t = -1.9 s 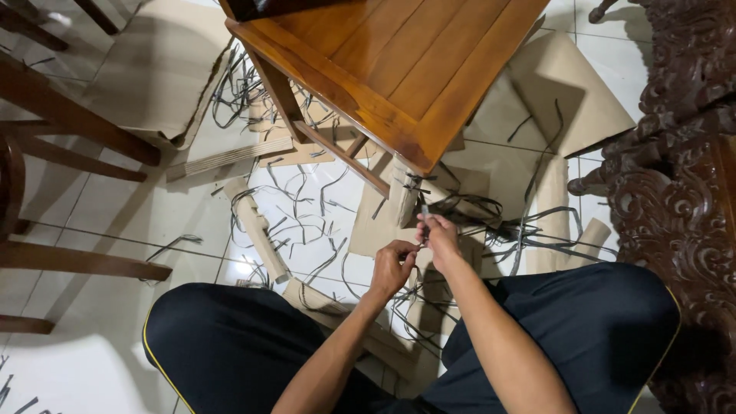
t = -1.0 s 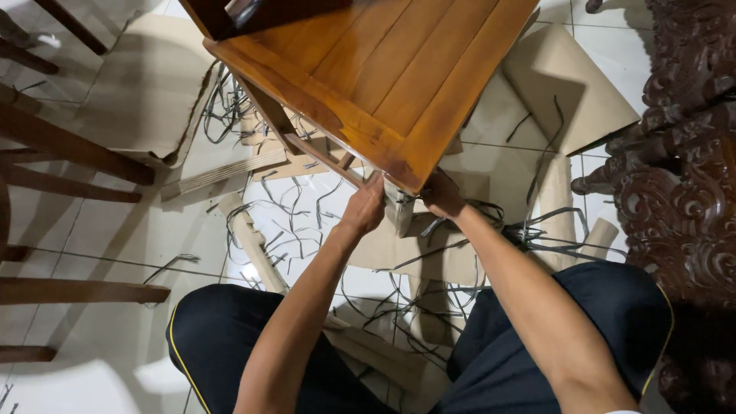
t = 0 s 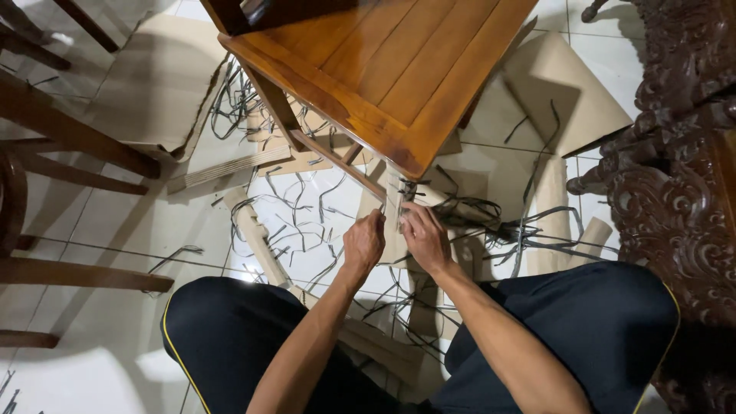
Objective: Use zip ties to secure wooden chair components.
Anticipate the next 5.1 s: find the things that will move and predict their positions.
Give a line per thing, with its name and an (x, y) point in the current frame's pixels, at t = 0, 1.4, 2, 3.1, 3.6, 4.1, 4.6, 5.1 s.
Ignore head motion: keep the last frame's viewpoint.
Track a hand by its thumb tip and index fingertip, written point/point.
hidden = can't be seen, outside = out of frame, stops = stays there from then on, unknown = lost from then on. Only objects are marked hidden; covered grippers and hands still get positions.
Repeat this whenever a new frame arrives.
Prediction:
left hand: (382, 218)/(379, 224) (396, 214)/(390, 210) (391, 214)/(387, 218) (375, 203)/(380, 205) (376, 202)/(381, 204) (392, 203)/(392, 204) (398, 208)/(398, 212) (399, 208)/(402, 209)
right hand: (402, 217)/(405, 220) (402, 218)/(395, 213) (400, 214)/(401, 214) (430, 209)/(427, 214) (406, 218)/(414, 210) (411, 209)/(411, 214) (411, 210)/(406, 212) (402, 219)/(394, 219)

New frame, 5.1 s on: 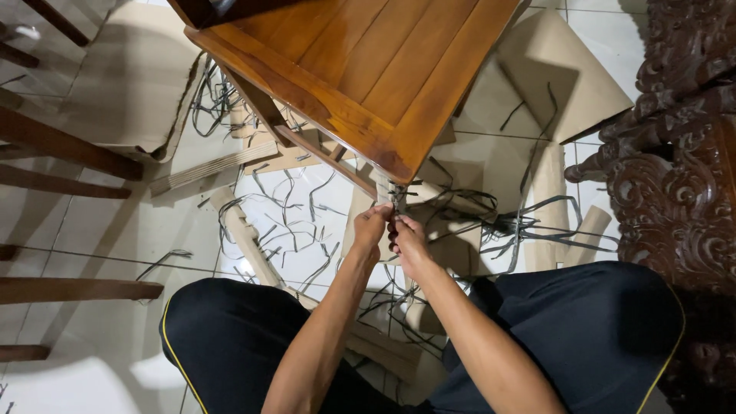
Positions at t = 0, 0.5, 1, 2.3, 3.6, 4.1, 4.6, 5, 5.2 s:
dark grey tie strip: (393, 212) (396, 208) (395, 208) (392, 208) (396, 205) (397, 207) (397, 209) (401, 195) (401, 195)
left hand: (393, 207)/(396, 208) (393, 206)/(391, 208) (393, 209)/(390, 210) (391, 213)/(387, 214) (396, 214)/(393, 212) (387, 208)/(386, 206) (386, 206)/(384, 206) (362, 268)/(357, 264) (353, 275)/(354, 273)
right hand: (396, 218)/(388, 219) (398, 213)/(397, 215) (400, 210)/(399, 209) (398, 205)/(403, 206) (401, 201)/(408, 205) (409, 204)/(417, 206) (414, 204)/(420, 205) (418, 235)/(420, 235) (414, 255)/(414, 253)

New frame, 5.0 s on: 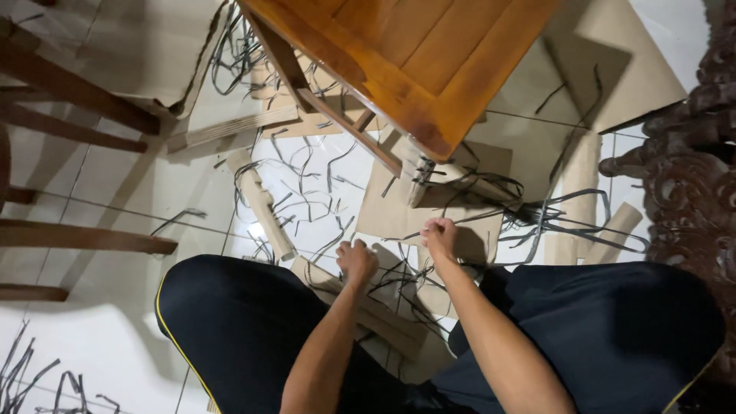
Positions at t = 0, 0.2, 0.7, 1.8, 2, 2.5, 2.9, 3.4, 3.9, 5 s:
dark grey tie strip: hidden hidden hidden (366, 234) (365, 235) (364, 236) (376, 218) (394, 186) hidden (407, 196)
left hand: (371, 251)/(366, 247) (362, 257)/(362, 255) (376, 271)/(365, 266) (360, 233)/(357, 223) (355, 232)/(352, 223) (359, 222)/(351, 219) (382, 221)/(380, 218) (387, 199)/(386, 194) (399, 176)/(399, 176) (400, 208)/(402, 211)
right hand: (431, 222)/(432, 221) (425, 241)/(425, 240) (420, 246)/(417, 245) (410, 270)/(412, 267) (405, 266)/(405, 262) (394, 266)/(393, 260) (385, 231)/(383, 233) (484, 191)/(484, 190) (436, 169)/(437, 162) (413, 209)/(412, 212)

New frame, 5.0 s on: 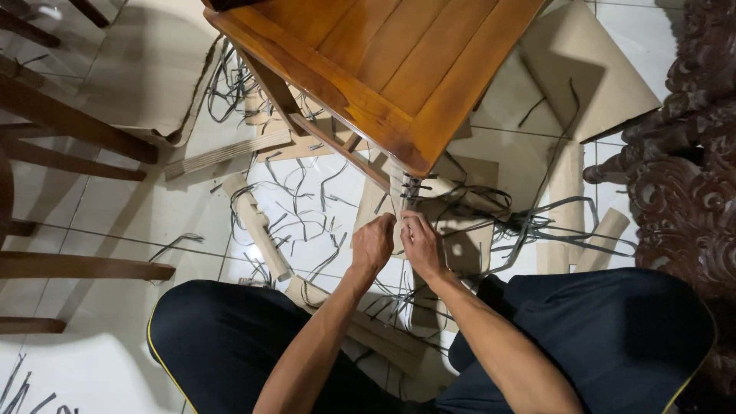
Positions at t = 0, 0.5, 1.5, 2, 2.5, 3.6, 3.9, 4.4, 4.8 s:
left hand: (390, 223)/(393, 226) (393, 230)/(394, 233) (398, 225)/(393, 219) (397, 218)/(398, 223) (371, 205)/(376, 206) (401, 213)/(396, 214) (400, 211)/(400, 215) stops
right hand: (403, 224)/(402, 227) (411, 221)/(408, 214) (404, 225)/(402, 222) (405, 224)/(404, 225) (441, 211)/(430, 213) (414, 209)/(408, 212) (414, 209)/(407, 213) (406, 221)/(401, 222) (408, 218)/(408, 220)

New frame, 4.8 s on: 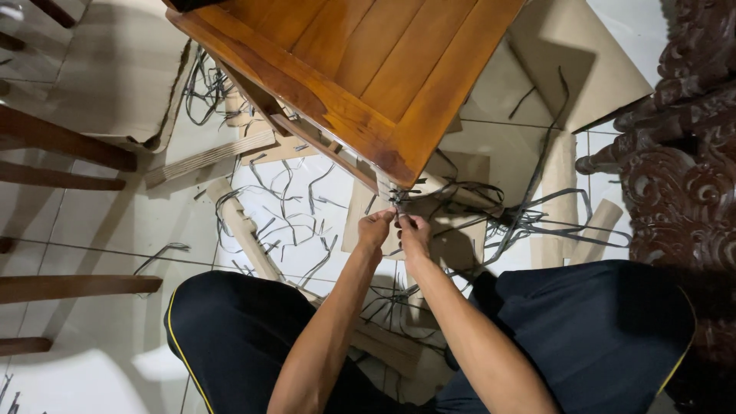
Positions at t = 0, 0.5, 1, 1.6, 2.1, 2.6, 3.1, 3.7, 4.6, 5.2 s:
dark grey tie strip: (397, 209) (397, 210) (395, 207) (397, 207) (406, 194) (406, 194) (406, 194) hidden hidden hidden
dark grey tie strip: hidden hidden hidden hidden (335, 239) (335, 241) (384, 254) (362, 236) (364, 229) (366, 226)
left hand: (396, 211)/(396, 213) (395, 213)/(392, 213) (394, 215)/(392, 215) (387, 211)/(384, 208) (360, 258)/(350, 249) (342, 271)/(338, 263) (389, 269)/(391, 265) (364, 236)/(362, 221) (381, 226)/(380, 215) (373, 214)/(375, 214)
right hand: (402, 215)/(401, 217) (403, 212)/(400, 215) (404, 208)/(401, 215) (418, 208)/(411, 208) (412, 246)/(411, 246) (400, 255)/(396, 255) (402, 246)/(394, 245) (441, 197)/(442, 197) (470, 190)/(472, 196) (437, 224)/(441, 229)

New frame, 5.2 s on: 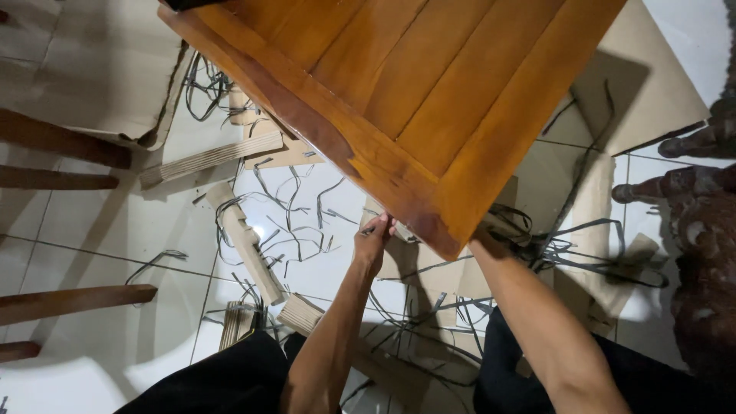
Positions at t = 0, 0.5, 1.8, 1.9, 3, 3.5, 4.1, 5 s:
dark grey tie strip: (375, 225) (386, 236) (399, 263) (399, 264) (398, 261) (395, 262) (397, 255) (395, 261)
left hand: (386, 218)/(387, 217) (379, 247)/(376, 252) (395, 273)/(395, 271) (396, 271)/(396, 269) (396, 264)/(393, 264) (391, 265)/(388, 264) (400, 266)/(397, 266) (399, 270)/(399, 268)
right hand: (449, 225)/(453, 230) (435, 254)/(434, 258) (407, 265)/(402, 262) (410, 266)/(404, 261) (408, 265)/(403, 261) (411, 267)/(406, 263) (403, 262)/(396, 255) (404, 264)/(393, 260)

